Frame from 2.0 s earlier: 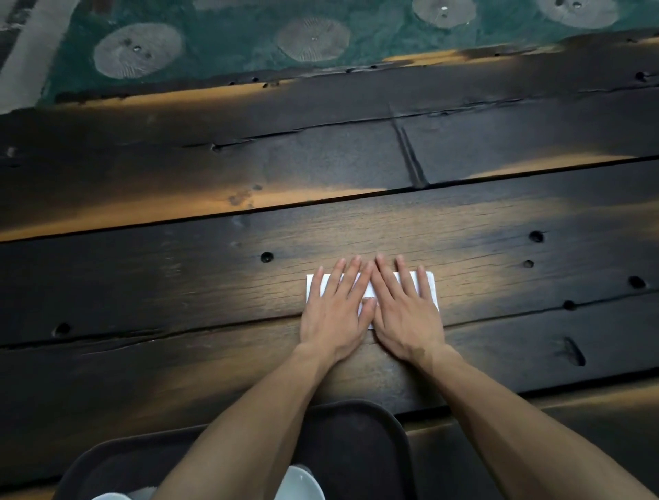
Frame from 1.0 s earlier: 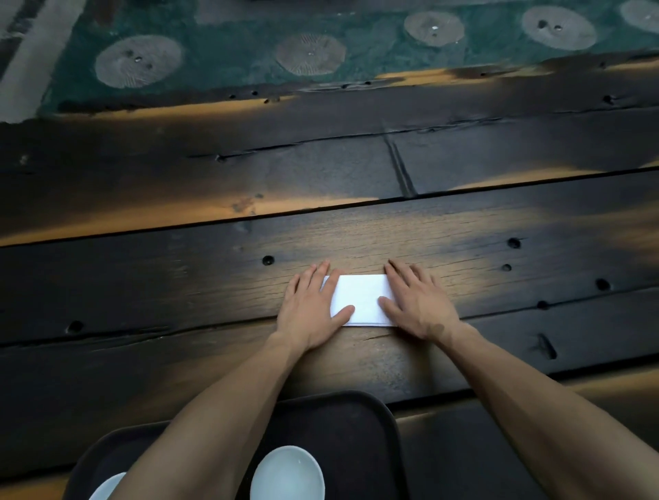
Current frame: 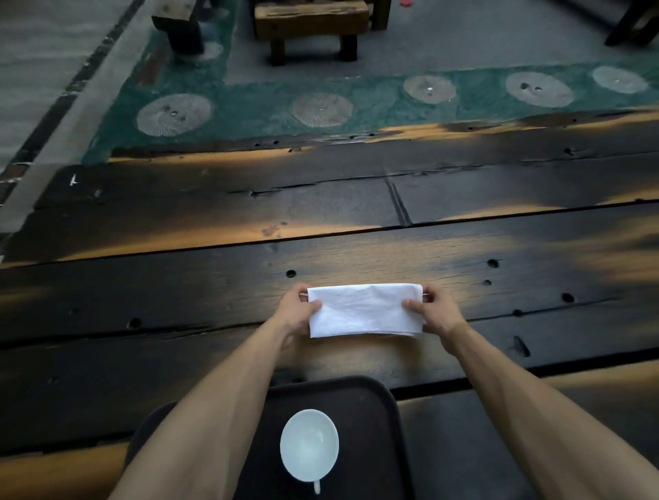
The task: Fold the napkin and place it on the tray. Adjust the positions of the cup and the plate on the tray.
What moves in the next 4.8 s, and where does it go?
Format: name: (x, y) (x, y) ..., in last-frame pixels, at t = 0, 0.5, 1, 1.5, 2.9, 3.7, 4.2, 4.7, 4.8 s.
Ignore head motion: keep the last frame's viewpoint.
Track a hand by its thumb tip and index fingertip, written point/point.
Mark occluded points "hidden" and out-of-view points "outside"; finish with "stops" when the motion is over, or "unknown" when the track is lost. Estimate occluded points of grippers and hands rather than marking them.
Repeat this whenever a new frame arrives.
white folded napkin: (366, 310) (354, 353) outside outside outside stops
left hand: (317, 303)/(314, 294) (283, 350)/(280, 337) outside outside outside outside (150, 486)/(156, 429) (167, 482)/(178, 425) (167, 482)/(178, 424)
right hand: (404, 300)/(410, 294) (409, 330)/(410, 323) outside/(406, 489) outside outside outside outside/(222, 432) outside/(198, 440) outside/(197, 440)

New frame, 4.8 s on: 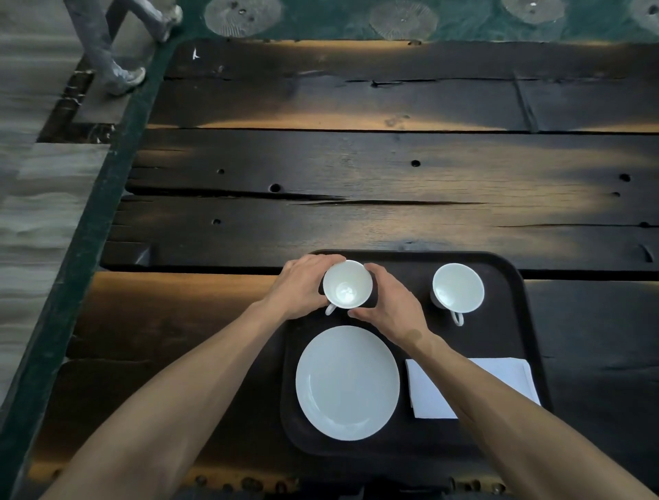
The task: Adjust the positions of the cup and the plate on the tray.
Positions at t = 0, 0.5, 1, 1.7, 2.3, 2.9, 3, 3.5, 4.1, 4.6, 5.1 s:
left hand: (336, 296)/(342, 258) (343, 306)/(333, 263) (340, 306)/(334, 257) (343, 302)/(335, 256) (335, 303)/(332, 251) (380, 291)/(377, 250) (404, 296)/(399, 254) (451, 320)/(436, 270) (450, 310)/(434, 260) (445, 306)/(436, 261) (451, 306)/(437, 263)
right hand: (348, 315)/(365, 268) (354, 307)/(361, 261) (345, 309)/(357, 266) (342, 308)/(361, 267) (351, 310)/(366, 261) (430, 281)/(436, 253) (459, 280)/(461, 256) (499, 310)/(499, 269) (468, 308)/(471, 263) (458, 309)/(470, 270) (457, 307)/(468, 268)

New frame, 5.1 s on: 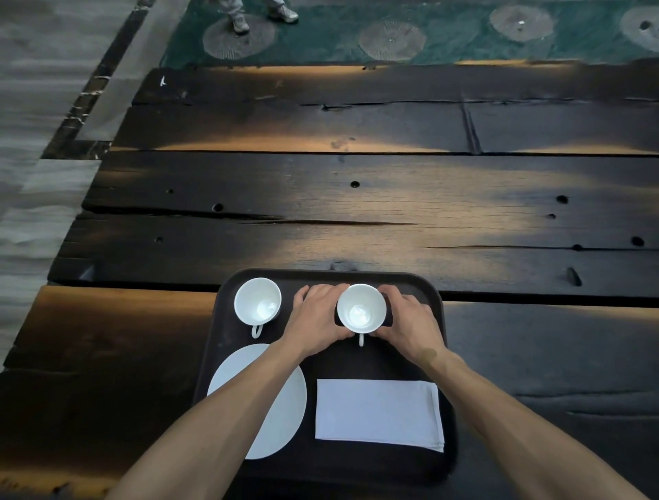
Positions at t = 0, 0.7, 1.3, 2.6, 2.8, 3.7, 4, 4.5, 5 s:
left hand: (359, 327)/(350, 285) (343, 344)/(326, 302) (259, 407)/(256, 370) (213, 427)/(214, 374) stops
right hand: (366, 329)/(380, 290) (376, 345)/(386, 319) (300, 403)/(309, 383) (301, 423)/(301, 389) (301, 425)/(300, 391) (300, 431)/(299, 396) stops

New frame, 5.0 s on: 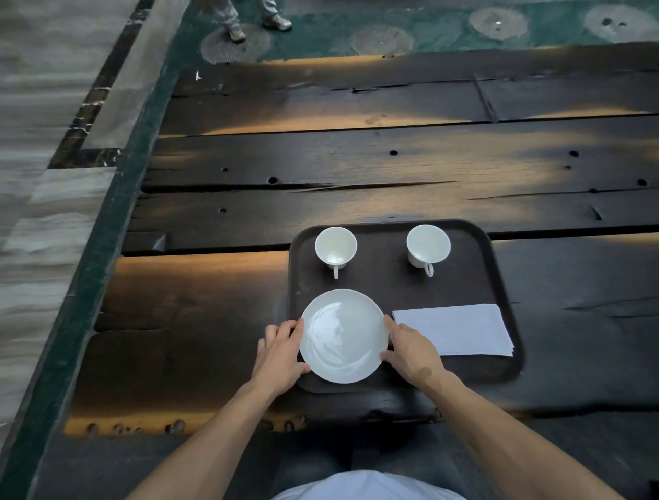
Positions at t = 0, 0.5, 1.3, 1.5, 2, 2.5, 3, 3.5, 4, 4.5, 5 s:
left hand: (309, 360)/(304, 313) (402, 341)/(394, 317) (445, 324)/(433, 300) (444, 328)/(431, 300) (445, 325)/(425, 301) (459, 340)/(436, 312) (459, 346)/(435, 317) (405, 317)/(401, 304) (392, 309)/(400, 311) (389, 303)/(397, 306) (418, 315)/(415, 295)
right hand: (385, 350)/(384, 326) (465, 323)/(459, 302) (454, 327)/(448, 300) (452, 328)/(447, 300) (455, 325)/(462, 298) (449, 342)/(451, 311) (453, 339)/(463, 305) (492, 310)/(481, 302) (492, 303)/(487, 305) (487, 298)/(483, 301) (469, 320)/(467, 295)

